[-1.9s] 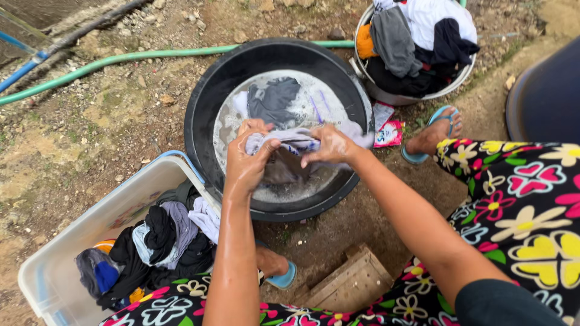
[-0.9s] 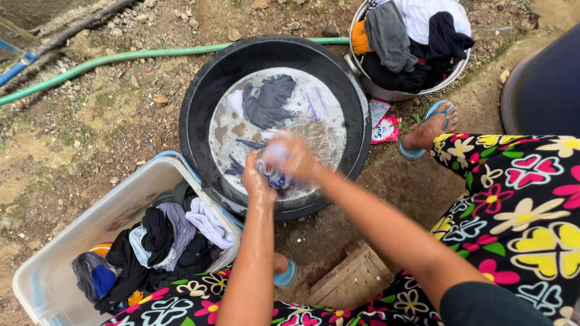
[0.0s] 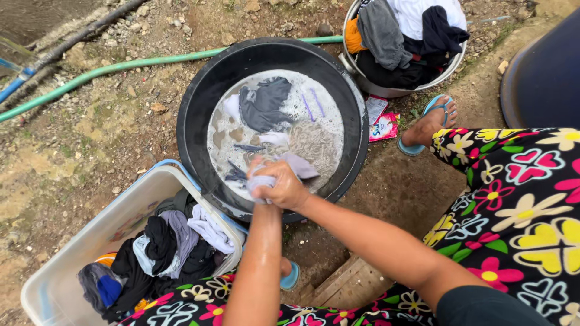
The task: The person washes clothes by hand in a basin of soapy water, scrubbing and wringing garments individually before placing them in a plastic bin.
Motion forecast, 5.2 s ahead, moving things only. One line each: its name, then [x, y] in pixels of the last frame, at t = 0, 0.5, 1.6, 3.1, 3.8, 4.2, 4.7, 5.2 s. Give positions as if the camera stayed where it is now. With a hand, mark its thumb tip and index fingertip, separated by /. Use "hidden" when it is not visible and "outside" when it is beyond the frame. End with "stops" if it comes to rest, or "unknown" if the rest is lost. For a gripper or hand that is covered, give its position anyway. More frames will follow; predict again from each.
light lavender garment: [275, 177] [284, 167] [292, 166] [281, 163] [281, 157] [302, 175] [293, 154] [273, 155]
left hand: [262, 153]/[274, 148] [251, 151]/[282, 146] [264, 150]/[278, 150] [282, 154]/[298, 154] [244, 145]/[264, 145] [289, 156]/[308, 155] [296, 141]/[295, 148] [240, 154]/[258, 146]
right hand: [265, 168]/[264, 160] [265, 140]/[269, 139] [260, 178]/[266, 180] [272, 165]/[276, 171] [300, 166]/[292, 138] [280, 154]/[280, 156] [306, 135]/[297, 131] [283, 166]/[280, 135]

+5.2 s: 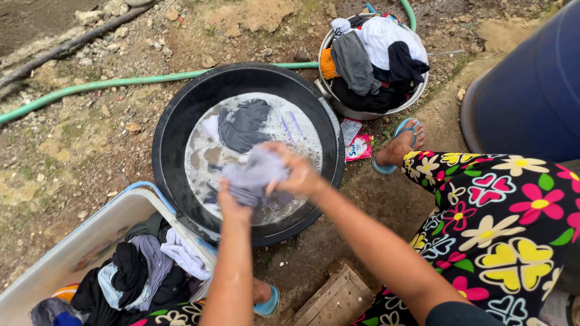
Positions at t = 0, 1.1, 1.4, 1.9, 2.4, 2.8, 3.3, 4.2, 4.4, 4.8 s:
light lavender garment: [256, 177] [268, 186] [250, 186] [258, 202] [243, 164] [252, 192] [262, 190] [249, 191] [251, 204] [276, 208]
left hand: [222, 177]/[240, 168] [270, 189]/[264, 171] [214, 173]/[230, 170] [239, 180]/[254, 177] [223, 152]/[237, 159] [197, 188]/[219, 177] [230, 183]/[247, 174] [198, 181]/[216, 172] [219, 196]/[238, 192] [255, 201]/[266, 199]
right hand: [266, 189]/[262, 158] [280, 198]/[278, 169] [276, 192]/[268, 163] [216, 221]/[227, 221] [259, 190]/[257, 181] [242, 216]/[228, 198] [237, 218]/[237, 208] [281, 199]/[275, 182] [241, 239]/[233, 215] [266, 186]/[273, 178]

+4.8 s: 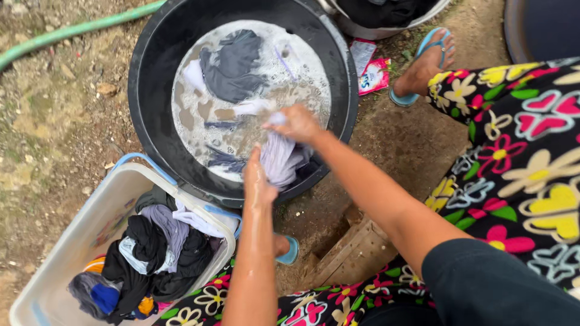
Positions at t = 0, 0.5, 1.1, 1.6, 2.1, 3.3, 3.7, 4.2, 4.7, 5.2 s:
light lavender garment: [281, 154] [287, 155] [273, 124] [247, 38] [242, 100] [263, 120] [263, 118] [270, 174] [244, 156] [180, 227]
left hand: [257, 149]/[269, 145] [293, 173]/[269, 154] [303, 139]/[261, 112] [216, 105]/[204, 95] [203, 99]/[202, 79] [228, 103]/[216, 83] [223, 104]/[233, 93] [286, 114]/[278, 114] [247, 107]/[244, 107] [167, 203]/[147, 200]
right hand: [267, 130]/[273, 120] [294, 152]/[294, 135] [275, 126]/[271, 122] outside [265, 136]/[271, 95] [319, 121]/[286, 113] [293, 92]/[286, 64] [301, 209]/[253, 212] [261, 204]/[247, 204] [285, 142]/[288, 132]

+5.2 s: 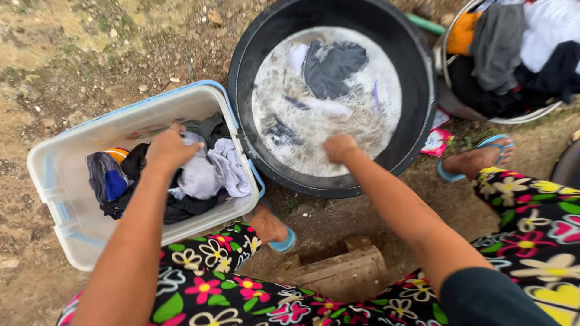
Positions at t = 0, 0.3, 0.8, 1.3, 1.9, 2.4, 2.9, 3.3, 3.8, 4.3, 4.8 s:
light lavender garment: [198, 172] [218, 130] [211, 157] stops
dark navy garment: [283, 132] [283, 134] [301, 160] [346, 137] [399, 151] [383, 145] [370, 163] [360, 172] [319, 130] [376, 136] [336, 146]
left hand: [202, 144]/[184, 129] [251, 142]/[241, 131] [273, 146]/[270, 135] [319, 155]/[310, 125] [332, 98]/[336, 101] [390, 103]/[397, 86] [360, 105]/[362, 91] [348, 93]/[351, 83] [214, 3]/outside [288, 120]/[264, 91] [279, 52]/[275, 47]
right hand: [326, 156]/[333, 150] [296, 149]/[295, 128] [319, 159]/[323, 157] [384, 95]/[377, 102] [515, 84]/[503, 102] [402, 116]/[403, 91] [371, 121]/[378, 107] [379, 158]/[370, 153] [456, 154]/[440, 148] [577, 10]/outside [448, 96]/[431, 83]

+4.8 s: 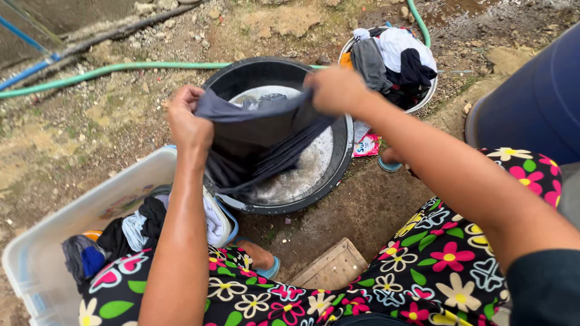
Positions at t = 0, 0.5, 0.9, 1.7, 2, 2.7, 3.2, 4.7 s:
dark navy garment: [258, 136] [246, 80] [304, 103] [292, 138] [296, 153] [257, 139] [264, 159] [284, 175]
left hand: [208, 96]/[206, 95] [203, 131]/[201, 130] [204, 136]/[210, 138] [209, 125]/[198, 110] [294, 136]/[284, 114] [211, 104]/[221, 99] [251, 146]/[264, 144] [272, 148]/[281, 152]
right hand: [318, 93]/[309, 91] outside outside [350, 31]/[346, 38] [286, 108]/[291, 110] [281, 135]/[276, 129] [261, 155]/[258, 154] [269, 131]/[269, 142]

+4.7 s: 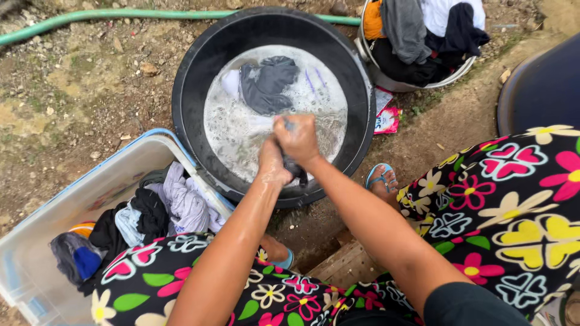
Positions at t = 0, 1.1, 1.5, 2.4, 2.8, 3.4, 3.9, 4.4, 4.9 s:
dark navy garment: [294, 163] [277, 128] [271, 140] [271, 123] [281, 146] [278, 133] [275, 140] [283, 142] [281, 145]
left hand: [278, 131]/[289, 134] [236, 90]/[250, 93] [266, 117]/[279, 122] [219, 96]/[241, 101] [257, 124]/[274, 127] [286, 122]/[285, 126] [239, 118]/[260, 117] [259, 125]/[270, 123] [289, 153]/[279, 128]
right hand: [274, 119]/[275, 130] [296, 138]/[292, 121] [254, 137]/[254, 132] [297, 129]/[291, 103] [257, 123]/[265, 120] [280, 108]/[280, 109] [270, 169]/[265, 136] [259, 143]/[259, 141] [286, 154]/[284, 132]

